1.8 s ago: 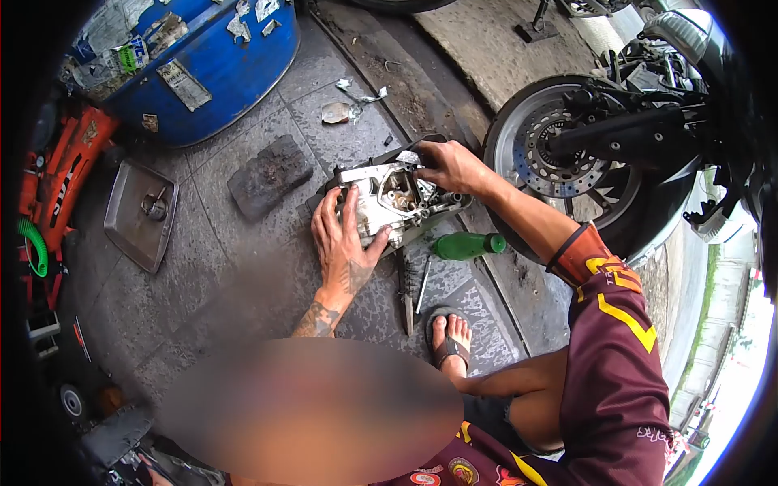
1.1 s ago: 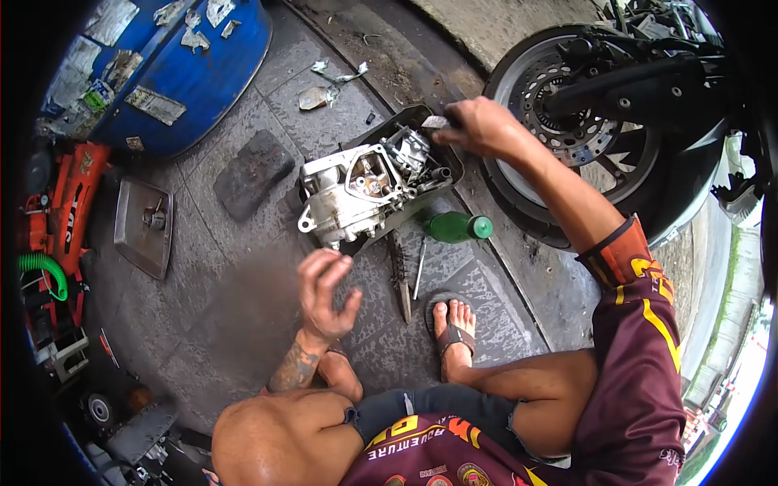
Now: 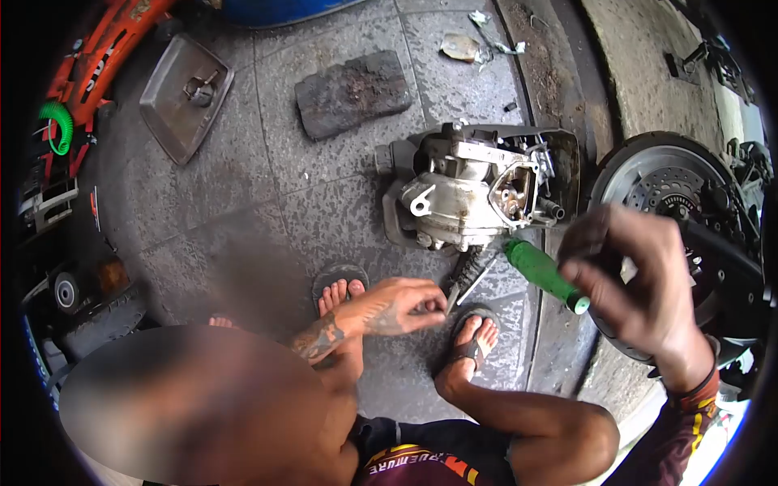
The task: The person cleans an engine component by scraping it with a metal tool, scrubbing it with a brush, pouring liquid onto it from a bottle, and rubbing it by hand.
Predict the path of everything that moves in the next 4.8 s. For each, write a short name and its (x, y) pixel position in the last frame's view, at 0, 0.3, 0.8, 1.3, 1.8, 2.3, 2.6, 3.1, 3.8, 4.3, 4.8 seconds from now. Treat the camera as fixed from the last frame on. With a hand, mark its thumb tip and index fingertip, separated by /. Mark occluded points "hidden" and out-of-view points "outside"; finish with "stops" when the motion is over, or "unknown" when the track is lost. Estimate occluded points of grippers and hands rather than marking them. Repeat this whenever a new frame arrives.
green plastic bottle: (541, 272) (541, 272) (541, 272) (570, 285) (645, 414) (615, 390) (601, 330) (680, 238) (693, 251) (643, 269) (650, 257)
flat metal scraper blade: (489, 315) (453, 353) (455, 304) stops
left hand: (448, 320)/(451, 304) (387, 282)/(392, 256) (234, 208)/(244, 190) (541, 167)/(568, 199) (614, 158)/(622, 195) (580, 203)/(580, 235) (557, 205)/(563, 215) (580, 158)/(588, 206) (532, 170)/(530, 150) (508, 243)/(536, 198) (508, 155)/(500, 125)
right hand: (570, 262)/(578, 251) (475, 342)/(482, 330) (506, 316)/(531, 298) (546, 305)/(573, 270) (637, 449)/(640, 389) (614, 396)/(602, 361) (659, 327)/(644, 268) (750, 297)/(717, 199) (718, 261)/(704, 212) (672, 262)/(658, 231) (681, 248)/(672, 224)

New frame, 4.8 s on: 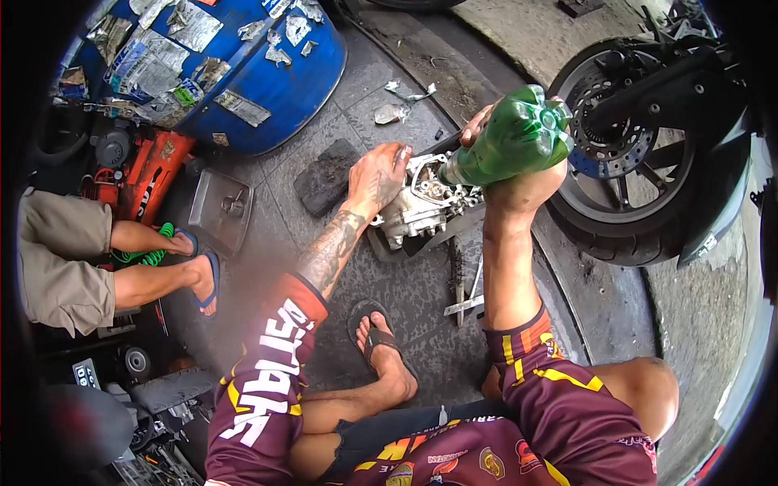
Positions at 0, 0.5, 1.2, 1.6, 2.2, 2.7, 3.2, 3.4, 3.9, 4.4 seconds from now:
green plastic bottle: (511, 142) (554, 122) (528, 111) (518, 131) (524, 154) (547, 154) (542, 112) (532, 115) (541, 116) (517, 147)
left hand: (413, 161)/(406, 147) (421, 164)/(414, 147) (430, 162)/(428, 148) (425, 162)/(427, 147) (450, 175)/(441, 148) (467, 161)/(465, 156) (474, 185)/(449, 145) (447, 176)/(434, 146) (478, 201)/(456, 148) (470, 200)/(445, 149)
right hand: (535, 114)/(513, 107) (587, 100)/(565, 92) (568, 85)/(543, 72) (545, 100)/(533, 88) (567, 110)/(509, 114) (596, 121)/(545, 114) (553, 90)/(563, 94) (531, 92)/(541, 96) (535, 108)/(540, 105) (538, 123)/(506, 116)

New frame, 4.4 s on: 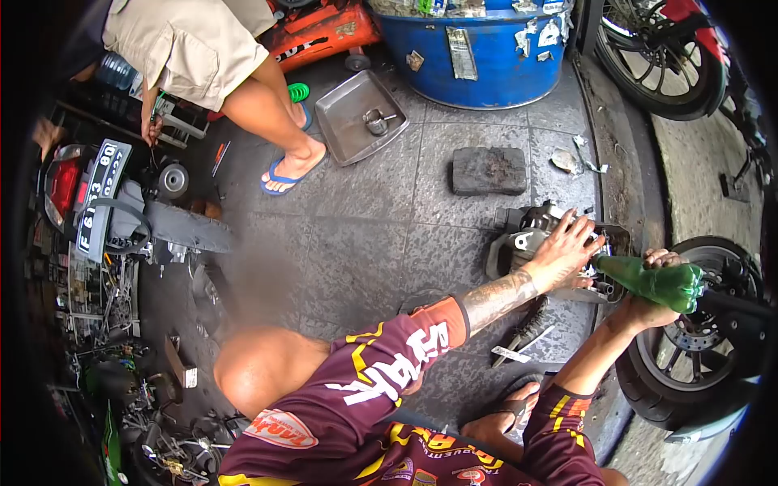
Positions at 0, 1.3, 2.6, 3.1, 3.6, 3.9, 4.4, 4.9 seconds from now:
green plastic bottle: (654, 281) (657, 283) (679, 306) (673, 297) (684, 291) (683, 293) (661, 226) (650, 265)
small metal piston: (376, 122) (375, 118) (491, 160) stops
left hand: (590, 285)/(603, 235) (389, 124)/(371, 122) (502, 176)/(486, 142) (572, 237)/(577, 207) (594, 260)/(606, 237) (600, 268)/(613, 248) (636, 258)/(653, 230) (545, 277)/(572, 200)
right hand: (685, 283)/(671, 260) (685, 284)/(678, 262) (706, 315)/(706, 291) (704, 303)/(692, 283) (715, 301)/(712, 279) (716, 305)/(714, 282) (690, 271)/(688, 228) (650, 256)/(665, 259)

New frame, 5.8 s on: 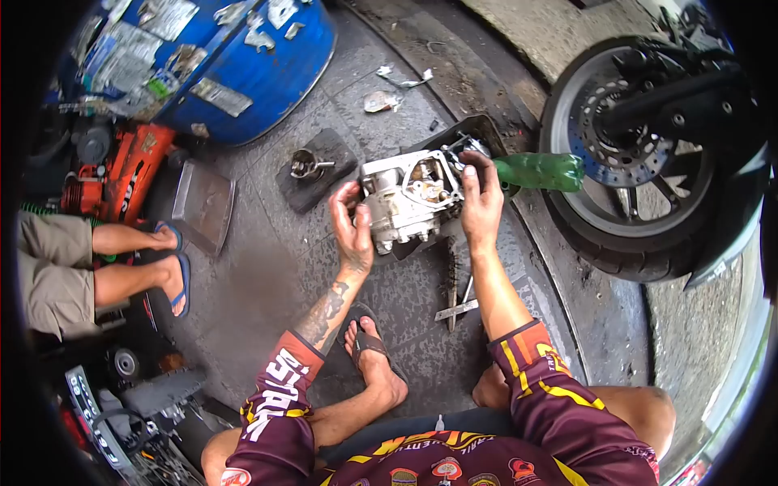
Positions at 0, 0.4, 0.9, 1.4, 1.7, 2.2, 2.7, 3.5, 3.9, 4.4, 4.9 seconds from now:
silver engine cylinder assembly: (408, 197) (401, 190) (414, 185) (391, 165) (392, 156) (379, 160) (398, 170) (408, 191) (405, 190) (410, 193) (414, 187)
green plastic bottle: (537, 171) (537, 171) (537, 171) (537, 171) (537, 171) (537, 171) (537, 171) (537, 171) (537, 171) (536, 172) (548, 127)
left hand: (365, 205)/(353, 183) (371, 201)/(362, 212) (372, 194)/(354, 202) (403, 180)/(333, 187) (415, 177)/(344, 170) (393, 183)/(315, 183) (387, 195)/(338, 180) (406, 231)/(367, 209) (411, 231)/(367, 215) (413, 235)/(368, 209) (423, 174)/(405, 148)
right hand: (468, 168)/(468, 156) (461, 137)/(461, 125) (466, 136)/(469, 135) (438, 132)/(428, 140) (421, 142)/(407, 146) (466, 107)/(412, 112) (479, 107)/(444, 114) (463, 158)/(448, 158) (456, 155)/(450, 152) (522, 171)/(557, 177) (533, 121)/(551, 111)

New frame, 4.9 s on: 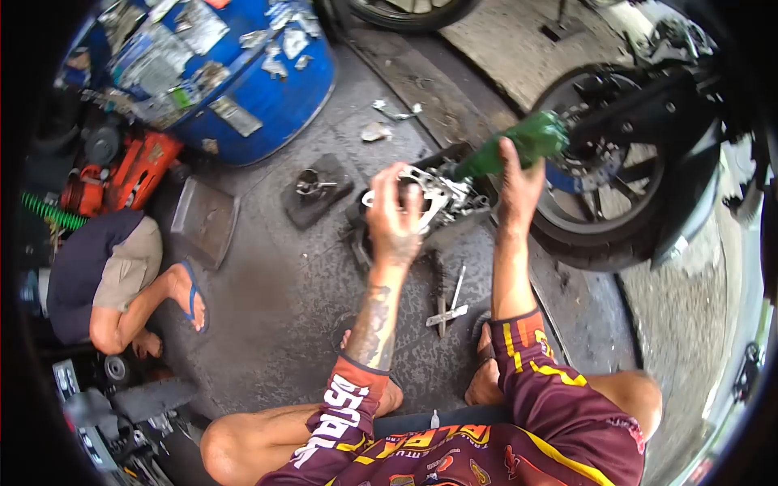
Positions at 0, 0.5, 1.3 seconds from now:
left hand: (419, 184)/(404, 164) (459, 157)/(461, 164) (452, 166)/(466, 176)
right hand: (504, 141)/(519, 134) (532, 138)/(528, 132) (548, 132)/(526, 122)

